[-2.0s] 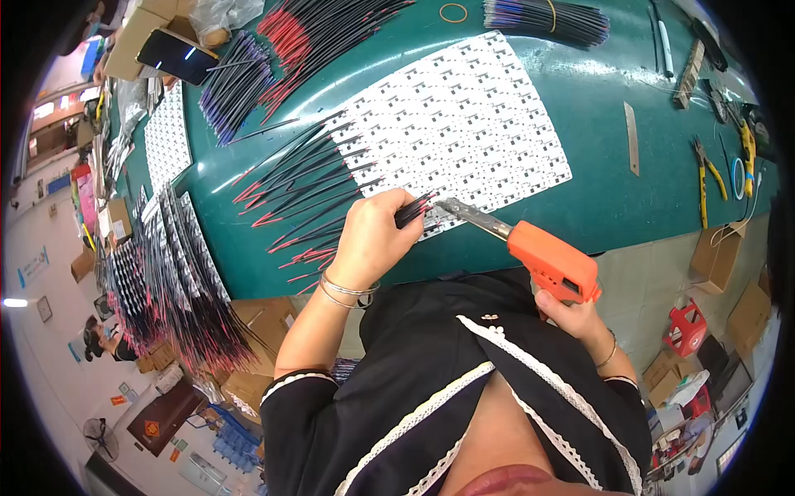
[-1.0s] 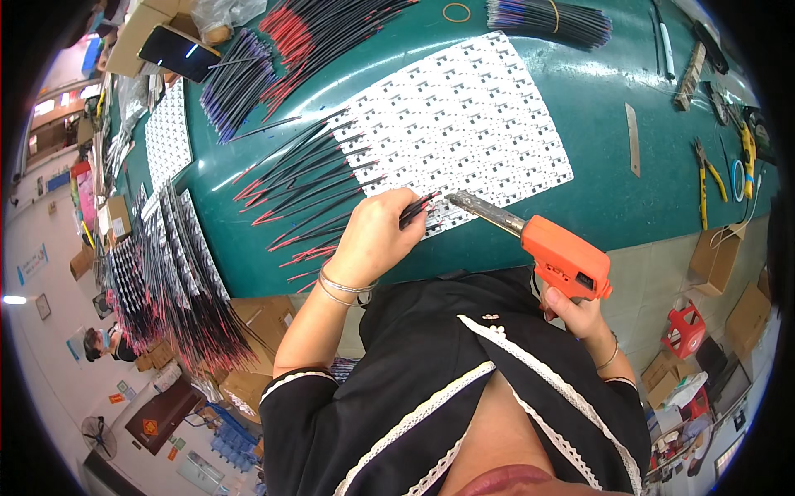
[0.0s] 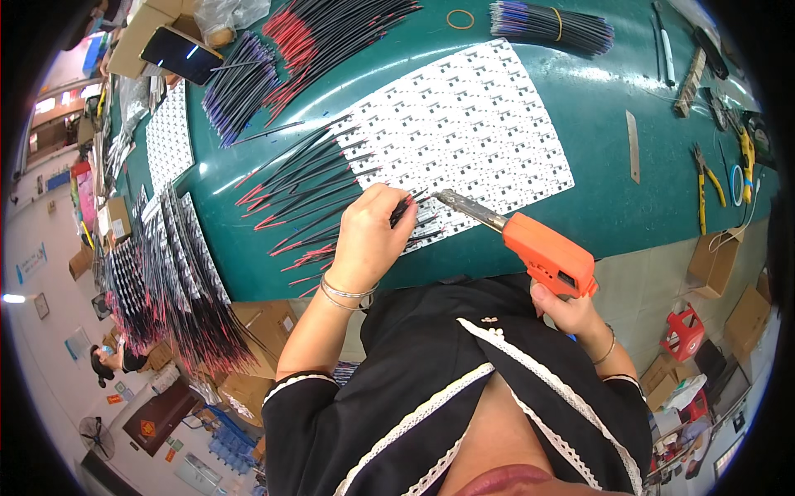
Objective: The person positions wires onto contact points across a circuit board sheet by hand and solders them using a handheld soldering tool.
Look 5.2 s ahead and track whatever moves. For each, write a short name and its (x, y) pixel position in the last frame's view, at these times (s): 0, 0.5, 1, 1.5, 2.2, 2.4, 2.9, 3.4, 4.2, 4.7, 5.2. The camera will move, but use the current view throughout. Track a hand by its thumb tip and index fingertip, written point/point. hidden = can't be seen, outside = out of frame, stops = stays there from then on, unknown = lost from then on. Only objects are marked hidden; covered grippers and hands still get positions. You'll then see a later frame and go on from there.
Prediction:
orange soldering gun: (538, 247) (539, 244) (541, 243) (542, 245) (546, 242) (546, 242) (536, 246) (546, 241) (544, 230) (530, 230) (538, 230)
bunch of red-tipped black wires: (400, 211) (399, 211) (400, 210) (399, 210) (401, 209) (401, 209) (400, 210) (402, 210) (384, 196) (398, 197) (400, 195)
left hand: (411, 208)/(404, 201) (409, 207)/(403, 202) (411, 206)/(405, 201) (410, 207)/(405, 201) (410, 207)/(404, 201) (410, 207)/(404, 202) (412, 209)/(406, 201) (413, 208)/(407, 202) (400, 189)/(396, 184) (404, 194)/(404, 188) (403, 194)/(402, 188)
right hand: (535, 288)/(531, 270) (532, 288)/(527, 266) (533, 287)/(530, 260) (535, 289)/(531, 260) (539, 286)/(535, 267) (540, 286)/(537, 272) (532, 289)/(529, 259) (539, 287)/(535, 262) (539, 272)/(533, 253) (528, 274)/(523, 252) (531, 274)/(527, 245)

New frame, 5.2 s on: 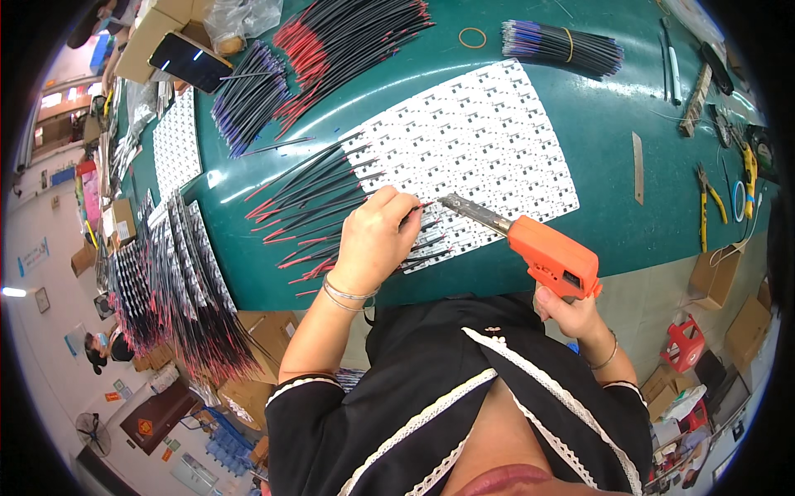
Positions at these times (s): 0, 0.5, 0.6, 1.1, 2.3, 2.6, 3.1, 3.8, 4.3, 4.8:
orange soldering gun: (543, 249) (536, 251) (547, 251) (588, 228) (564, 224) (547, 233) (533, 230) (541, 229) (537, 232) (549, 219)
bunch of red-tipped black wires: hidden hidden hidden hidden (274, 199) (389, 194) (395, 195) (401, 192) (403, 194) (384, 183)
left hand: (412, 211)/(412, 206) (413, 215)/(413, 210) (414, 215)/(416, 209) (330, 189)/(338, 173) (297, 186)/(293, 175) (405, 195)/(401, 189) (405, 197)/(402, 190) (406, 196)/(402, 190) (406, 197)/(404, 191) (399, 190)/(391, 181)
right hand: (535, 292)/(531, 264) (532, 295)/(528, 269) (537, 294)/(535, 269) (572, 271)/(562, 243) (553, 267)/(544, 238) (543, 275)/(536, 253) (530, 273)/(525, 243) (539, 269)/(531, 251) (534, 272)/(529, 252) (543, 261)/(533, 241)

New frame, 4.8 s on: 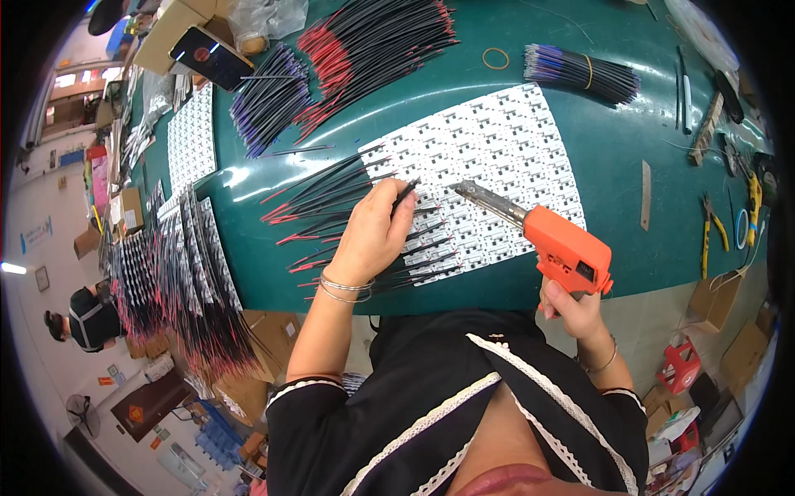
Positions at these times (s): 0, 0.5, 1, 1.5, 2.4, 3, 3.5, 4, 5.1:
orange soldering gun: (556, 242) (549, 234) (541, 236) (536, 236) (560, 233) (545, 210) (533, 217) (533, 218) (561, 210)
bunch of red-tipped black wires: (401, 196) (403, 195) (408, 196) (410, 194) (412, 195) (394, 180) (404, 185) stops
left hand: (415, 203)/(408, 194) (414, 197)/(406, 189) (420, 197)/(412, 194) (418, 194)/(410, 192) (422, 196)/(415, 192) (409, 183)/(402, 173) (413, 185)/(407, 179) stops
right hand: (548, 282)/(540, 262) (544, 274)/(537, 254) (535, 280)/(532, 252) (532, 279)/(529, 256) (549, 277)/(542, 255) (542, 253)/(535, 241) (529, 263)/(526, 231) (530, 263)/(527, 235) (552, 255)/(546, 237)

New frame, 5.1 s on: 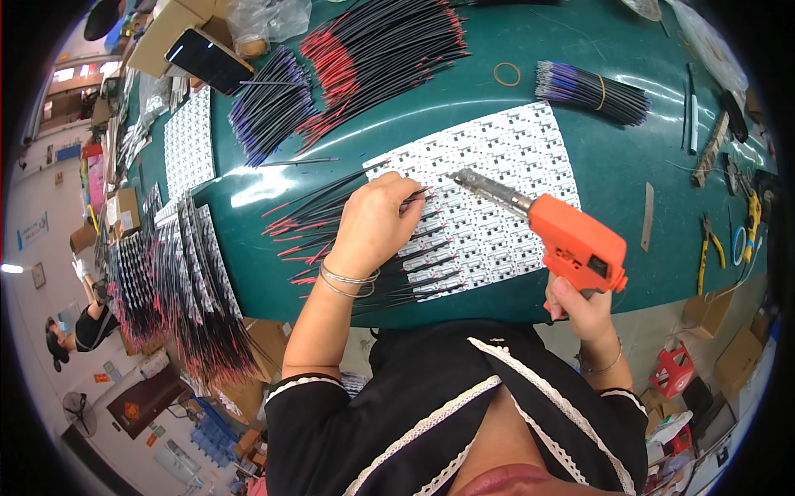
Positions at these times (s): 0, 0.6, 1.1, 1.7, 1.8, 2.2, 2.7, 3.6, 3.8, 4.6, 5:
orange soldering gun: (565, 233) (550, 211) (533, 216) (542, 217) (541, 219) (535, 221) (598, 192) (619, 199) (620, 198) (566, 181) (542, 199)
bunch of red-tipped black wires: (409, 198) (402, 181) (409, 186) (410, 184) (412, 184) (412, 186) hidden hidden hidden hidden hidden
bunch of red-tipped black wires: hidden hidden hidden hidden hidden hidden hidden outside (267, 16) (378, 152) (394, 161)
left hand: (417, 202)/(414, 193) (407, 185)/(406, 179) (414, 185)/(413, 182) (412, 185)/(412, 181) (413, 185)/(413, 181) (414, 186)/(415, 183) (414, 179)/(410, 174) outside (305, 1)/(317, 4) (389, 158)/(382, 154) (405, 167)/(393, 167)
right hand: (554, 278)/(548, 259) (546, 254)/(542, 246) (531, 263)/(529, 234) (540, 259)/(535, 251) (538, 260)/(535, 252) (535, 261)/(535, 256) (589, 235)/(574, 214) (604, 244)/(592, 222) (604, 244)/(591, 218) (557, 229)/(545, 203) (537, 244)/(532, 233)

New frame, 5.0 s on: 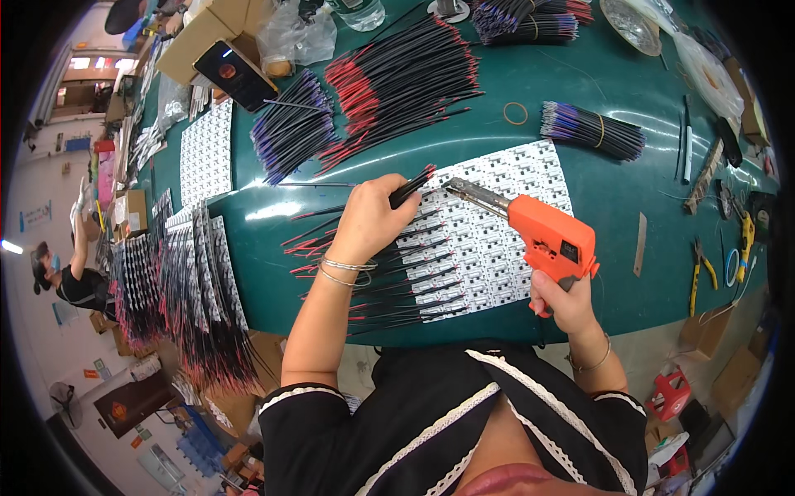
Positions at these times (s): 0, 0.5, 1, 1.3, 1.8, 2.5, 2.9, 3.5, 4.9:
orange soldering gun: (542, 229) (530, 230) (539, 229) (535, 232) (551, 223) (537, 214) (534, 214) (527, 214) (614, 228)
bunch of red-tipped black wires: (407, 190) (412, 191) (413, 190) (414, 190) (414, 190) (398, 176) (398, 178) (404, 175) (404, 164)
left hand: (418, 196)/(405, 195) (417, 199)/(403, 199) (418, 199)/(403, 202) (418, 199)/(403, 200) (419, 200)/(406, 199) (407, 185)/(398, 177) (410, 187)/(397, 191) (413, 185)/(399, 189) (406, 176)/(394, 170)
right hand: (537, 270)/(531, 260) (526, 270)/(525, 265) (532, 270)/(528, 265) (531, 270)/(529, 266) (541, 267)/(534, 254) (533, 256)/(527, 247) (531, 255)/(524, 247) (523, 256)/(521, 249) (594, 261)/(596, 231)

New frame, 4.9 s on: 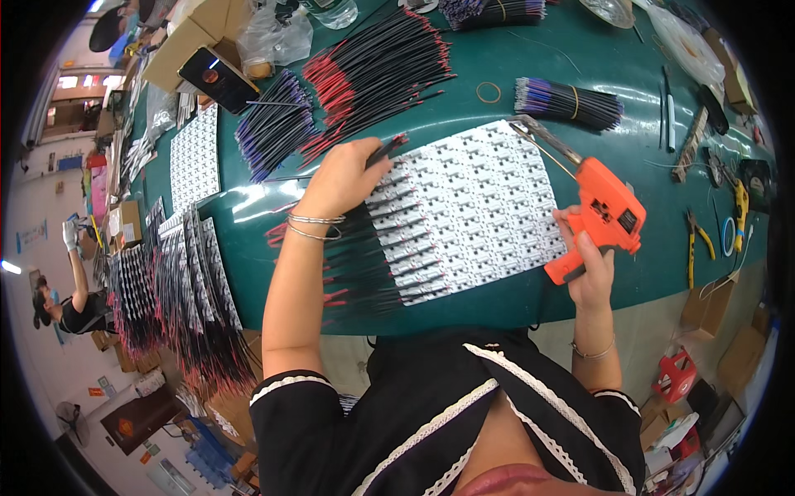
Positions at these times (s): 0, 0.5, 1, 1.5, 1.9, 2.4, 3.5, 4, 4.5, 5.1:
orange soldering gun: (600, 198) (585, 234) (550, 318) (540, 320) (529, 314) (538, 313) (550, 304) (540, 300) (534, 300) (527, 300)
white circuit board sheet: (461, 208) (441, 199) stops
bunch of red-tipped black wires: (383, 151) (400, 233) (411, 263) (414, 261) (418, 261) (420, 262) (407, 247) (406, 250) (410, 260) (414, 261)
left hand: (385, 162)/(374, 158) (395, 239)/(390, 226) (419, 268)/(421, 254) (424, 270)/(419, 267) (427, 270)/(422, 265) (426, 268)/(421, 265) (414, 249)/(415, 242) (420, 254)/(414, 248) (423, 261)/(412, 257) (425, 261)/(413, 256)
right hand: (582, 233)/(582, 204) (560, 273)/(556, 246) (536, 354)/(532, 344) (528, 354)/(528, 345) (519, 350)/(520, 325) (525, 352)/(526, 329) (537, 341)/(532, 323) (528, 338)/(526, 315) (523, 339)/(524, 312) (519, 338)/(519, 315)

